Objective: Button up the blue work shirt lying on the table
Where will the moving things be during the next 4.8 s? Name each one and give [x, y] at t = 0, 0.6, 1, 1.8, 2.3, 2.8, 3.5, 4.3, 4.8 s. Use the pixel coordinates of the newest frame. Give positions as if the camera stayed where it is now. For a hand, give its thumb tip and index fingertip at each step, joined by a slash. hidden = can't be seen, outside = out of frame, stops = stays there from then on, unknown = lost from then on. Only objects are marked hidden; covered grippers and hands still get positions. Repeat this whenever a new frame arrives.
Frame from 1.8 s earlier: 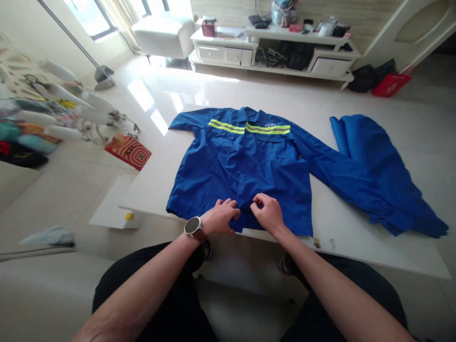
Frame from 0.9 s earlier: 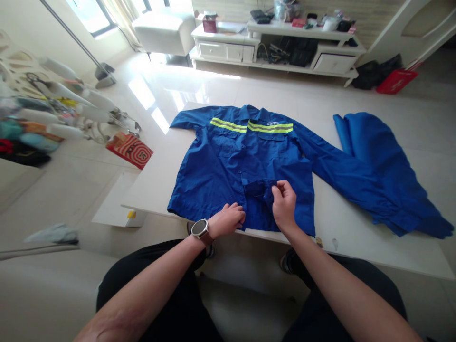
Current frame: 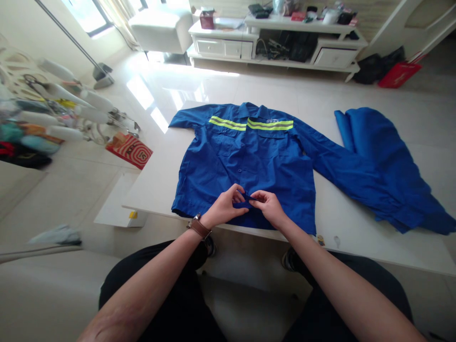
left hand: [249, 212]/[245, 195] [242, 203]/[250, 203] [243, 202]/[250, 203] [245, 202]/[247, 200] [242, 204]/[247, 195] [242, 203]/[247, 204] [246, 206]/[250, 208] [227, 221]/[233, 224] [222, 202]/[216, 183]
right hand: [247, 201]/[251, 199] [252, 196]/[252, 197] [250, 198]/[253, 199] [248, 200]/[248, 200] [247, 201]/[248, 202] [247, 201]/[250, 204] [248, 199]/[250, 203] [252, 213]/[247, 203] [254, 210]/[255, 210]

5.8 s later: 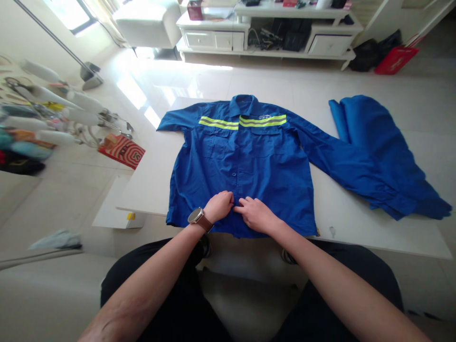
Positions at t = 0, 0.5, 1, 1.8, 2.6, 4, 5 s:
blue work shirt with reflective stripes: [238, 161] [238, 160] [238, 159] [238, 159] [238, 159] [238, 159] [236, 172]
left hand: [230, 203]/[232, 203] [233, 201]/[236, 202] [240, 198]/[240, 198] [244, 191]/[240, 195] [244, 193]/[239, 195] [239, 201]/[240, 202] [213, 242]/[211, 235]
right hand: [244, 213]/[235, 211] [243, 204]/[243, 203] [244, 198]/[243, 194] [243, 196]/[240, 197] [244, 192]/[244, 196] [241, 195]/[242, 195] [244, 209]/[244, 203]

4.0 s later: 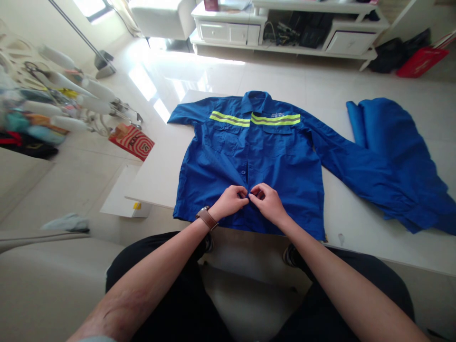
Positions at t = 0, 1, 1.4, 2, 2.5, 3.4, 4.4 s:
blue work shirt with reflective stripes: [249, 158] [245, 170] [245, 176] stops
left hand: [248, 200]/[249, 201] [218, 239]/[217, 232] [233, 204]/[236, 205] [240, 204]/[238, 205] [237, 205]/[238, 206] [243, 201]/[246, 203] [250, 197]/[244, 197]
right hand: [250, 194]/[251, 195] [252, 209]/[252, 203] [256, 207]/[257, 206] [249, 211]/[244, 208] [252, 206]/[242, 200] [250, 202]/[245, 203] [252, 200]/[247, 197]

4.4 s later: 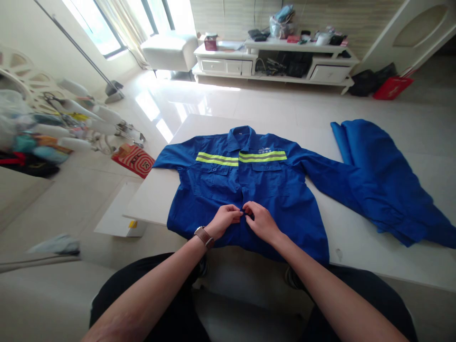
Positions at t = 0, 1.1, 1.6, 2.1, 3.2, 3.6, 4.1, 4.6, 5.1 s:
blue work shirt with reflective stripes: [241, 194] [243, 188] [249, 188] [255, 187] [238, 190] [235, 199] [236, 202] [240, 201] [238, 196]

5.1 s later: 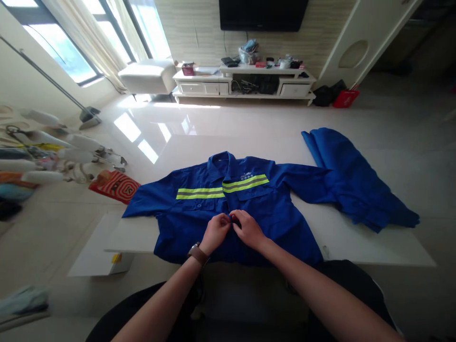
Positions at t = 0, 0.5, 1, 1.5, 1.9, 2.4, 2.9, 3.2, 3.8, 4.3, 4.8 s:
blue work shirt with reflective stripes: [227, 210] [227, 210] [226, 210] [226, 210] [227, 211] [227, 211] [226, 212] [227, 216] [231, 220] stops
left hand: [230, 225]/[231, 224] [235, 219]/[230, 221] [231, 222]/[226, 220] [233, 224]/[227, 221] [233, 227]/[229, 220] [231, 225]/[230, 221] [223, 221]/[222, 209] [221, 224]/[223, 219] [231, 228]/[237, 221] [224, 225]/[228, 220] [223, 220]/[226, 219]
right hand: [236, 224]/[228, 219] [236, 224]/[231, 218] [236, 224]/[230, 221] [235, 220]/[230, 220] [234, 219]/[232, 219] [234, 223]/[234, 226] [238, 225]/[233, 214] [239, 230]/[236, 227] [239, 228]/[232, 214] [238, 226]/[231, 215] [235, 228]/[228, 217]

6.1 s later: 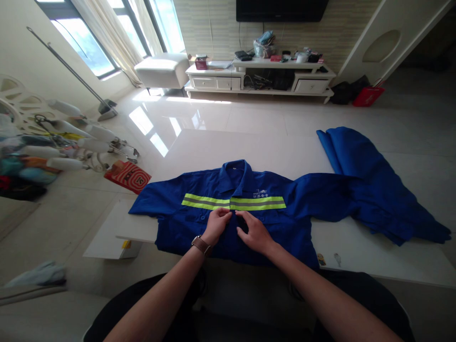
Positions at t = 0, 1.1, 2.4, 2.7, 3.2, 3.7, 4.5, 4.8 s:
right hand: [239, 228]/[234, 214] [239, 230]/[234, 223] [239, 230]/[236, 229] [239, 230]/[235, 228] [239, 231]/[235, 230] [239, 231]/[234, 229] [237, 230]/[234, 226] [238, 229]/[235, 223]

